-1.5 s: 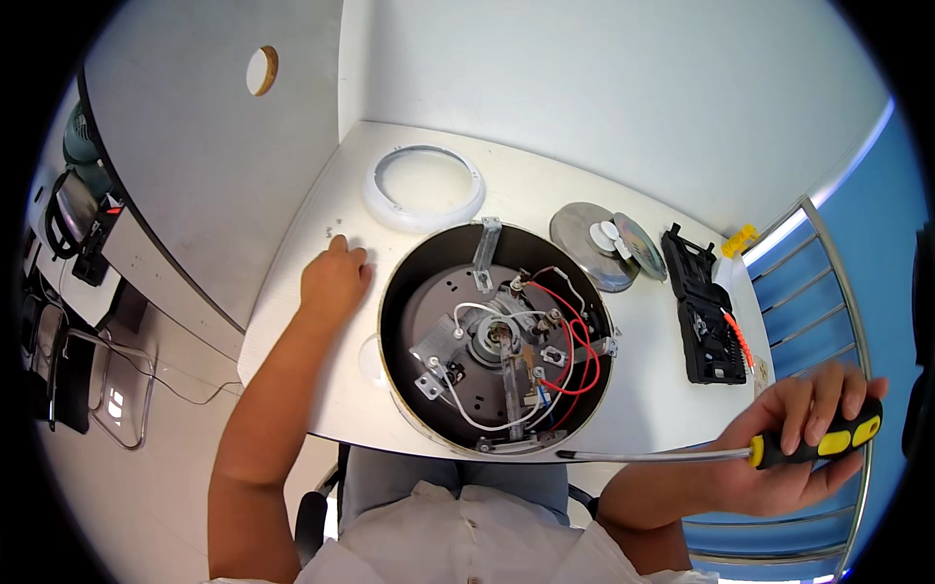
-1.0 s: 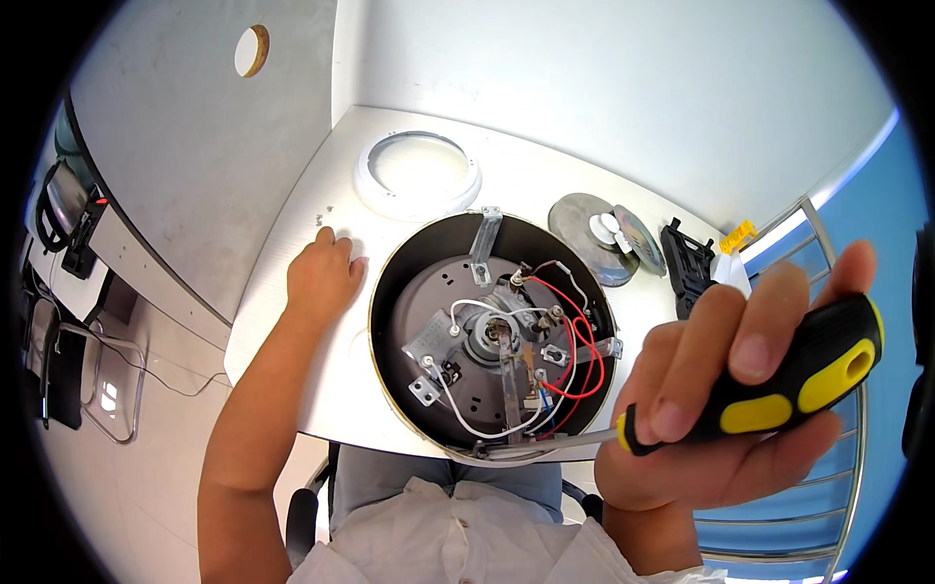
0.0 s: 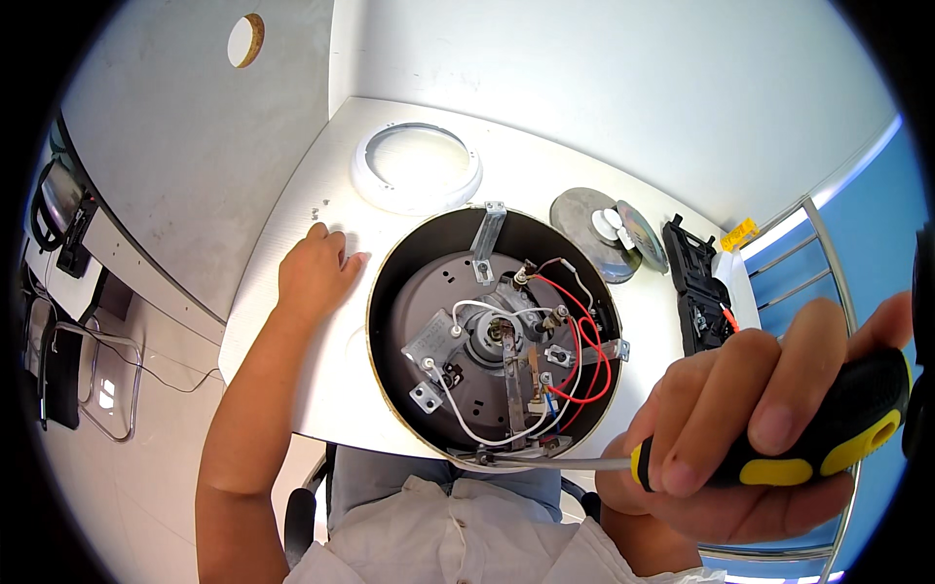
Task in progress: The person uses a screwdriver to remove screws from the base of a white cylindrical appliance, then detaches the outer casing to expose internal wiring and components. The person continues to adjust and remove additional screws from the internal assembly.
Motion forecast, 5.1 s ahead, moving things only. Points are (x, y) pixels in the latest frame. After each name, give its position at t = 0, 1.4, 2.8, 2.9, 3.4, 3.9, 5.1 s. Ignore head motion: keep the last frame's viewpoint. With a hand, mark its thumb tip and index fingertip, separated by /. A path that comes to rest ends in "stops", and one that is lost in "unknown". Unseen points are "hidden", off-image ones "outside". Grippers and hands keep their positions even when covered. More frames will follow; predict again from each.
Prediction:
black and yellow screwdriver: (687, 456) (652, 490) (619, 472) (639, 475) (654, 480) (645, 492) (653, 485)
white cylindrical rice cooker body with wiring: (494, 339) (464, 338) (453, 335) (454, 337) (453, 339) hidden (451, 341)

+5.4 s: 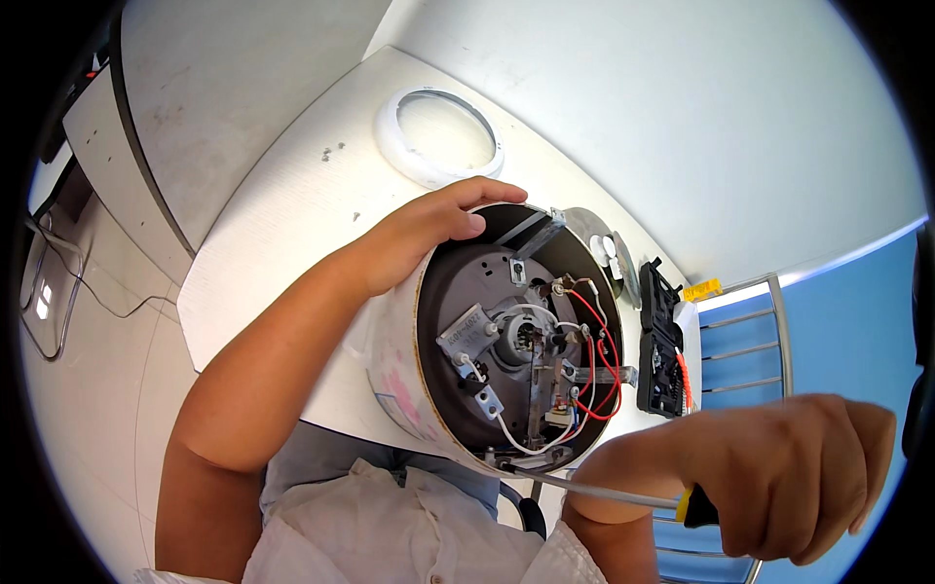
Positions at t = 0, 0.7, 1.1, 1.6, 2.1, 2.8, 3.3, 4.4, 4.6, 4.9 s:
black and yellow screwdriver: (701, 508) (700, 513) (705, 482) (696, 510) (702, 503) stops

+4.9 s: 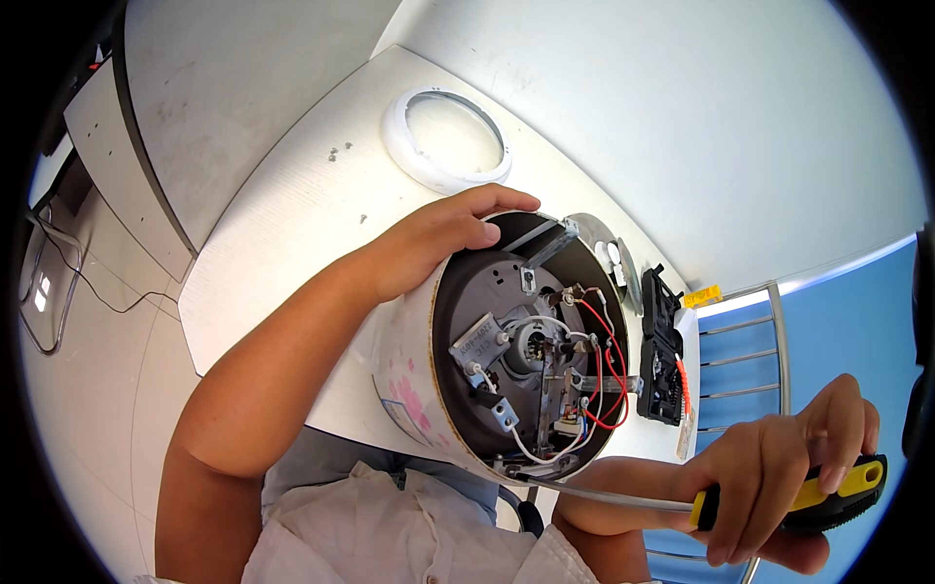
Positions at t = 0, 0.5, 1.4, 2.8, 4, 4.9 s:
black and yellow screwdriver: (711, 510) (718, 487) (727, 488) (727, 476) (735, 452) (751, 372)
white cylindrical rice cooker body with wiring: (508, 347) (509, 349) hidden (528, 345) stops
small metal screw: hidden hidden hidden (576, 495) (349, 218) hidden
right hand: (810, 552)/(863, 430) (832, 525)/(869, 362) (837, 521)/(872, 402) (790, 492)/(803, 452) (791, 471)/(803, 434) (821, 395)/(830, 333)

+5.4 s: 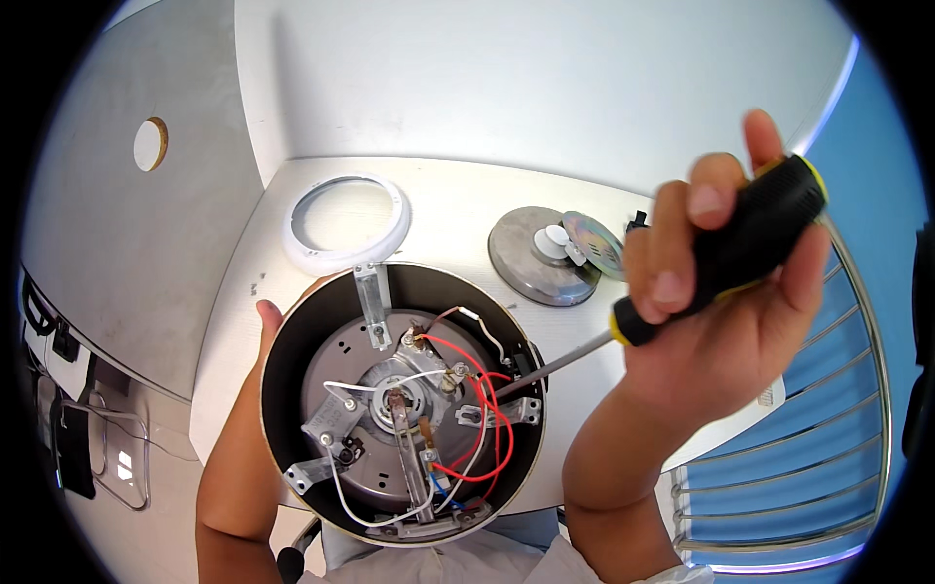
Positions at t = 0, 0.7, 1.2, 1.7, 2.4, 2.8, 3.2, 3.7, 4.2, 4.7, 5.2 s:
black and yellow screwdriver: (650, 310) (632, 305) (647, 353) (547, 359) (485, 352) (483, 351) (511, 351) (528, 341) (545, 346) (532, 448) (580, 334)
right hand: (827, 243)/(751, 102) (814, 243)/(725, 91) (855, 310)/(791, 140) (848, 319)/(649, 20) (822, 239)/(520, 8) (813, 255)/(510, 18) (826, 238)/(542, 26) (801, 199)/(558, 22) (815, 224)/outside (890, 434)/(680, 9) (781, 186)/(624, 51)

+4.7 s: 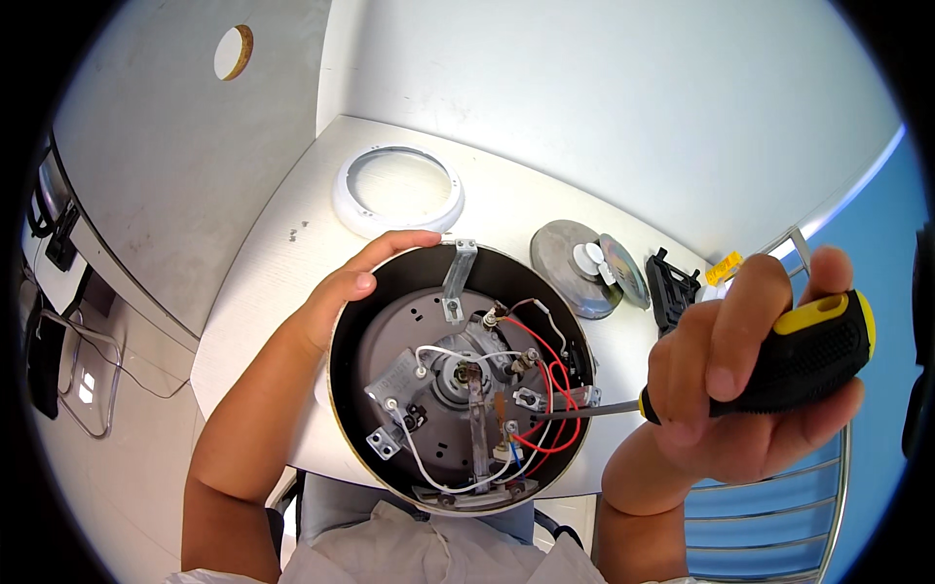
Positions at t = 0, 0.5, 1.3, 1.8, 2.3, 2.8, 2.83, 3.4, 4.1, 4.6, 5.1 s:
black and yellow screwdriver: (687, 394) (678, 333) (743, 392) (740, 406) (735, 381) (716, 339) (716, 339) (719, 355) (721, 365) (715, 354) (742, 338)
white cylindrical rice cooker body with wiring: (460, 378) (464, 377) (467, 376) (466, 375) (466, 375) (467, 375) (468, 375) (471, 376) (471, 375) (471, 373) (477, 370)
right hand: (858, 385)/(818, 199) (812, 269)/(761, 168) (909, 377)/(891, 201) unknown

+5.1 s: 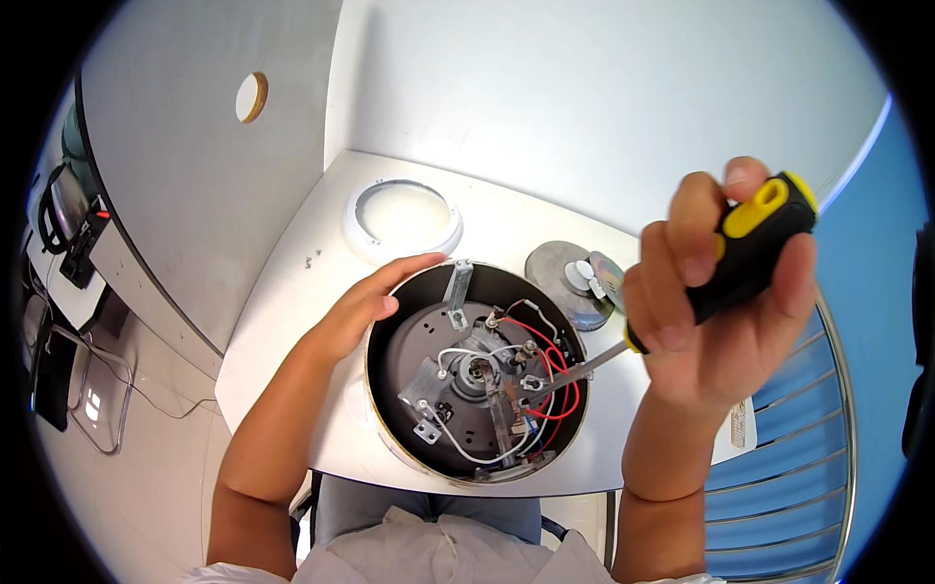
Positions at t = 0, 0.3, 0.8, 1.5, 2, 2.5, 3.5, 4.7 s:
black and yellow screwdriver: (660, 315) (683, 308) (684, 329) (684, 337) (711, 357) (667, 329) (654, 340) (669, 351)
white cylindrical rice cooker body with wiring: (476, 374) (500, 372) (486, 378) (477, 377) (472, 373) stops
left hand: (403, 299)/(431, 252) (481, 444)/(492, 395) (528, 492)/(535, 433) (489, 486)/(507, 432) (512, 479)/(521, 429) (522, 487)/(519, 432) (514, 475)/(519, 430) (519, 479)/(519, 428)
right hand: (814, 242)/(735, 175) (794, 215)/(722, 170) (779, 220)/(685, 158) (794, 229)/(699, 149) (867, 311)/(758, 159) (833, 259)/(742, 153) (785, 223)/(742, 184) (810, 227)/(738, 178)

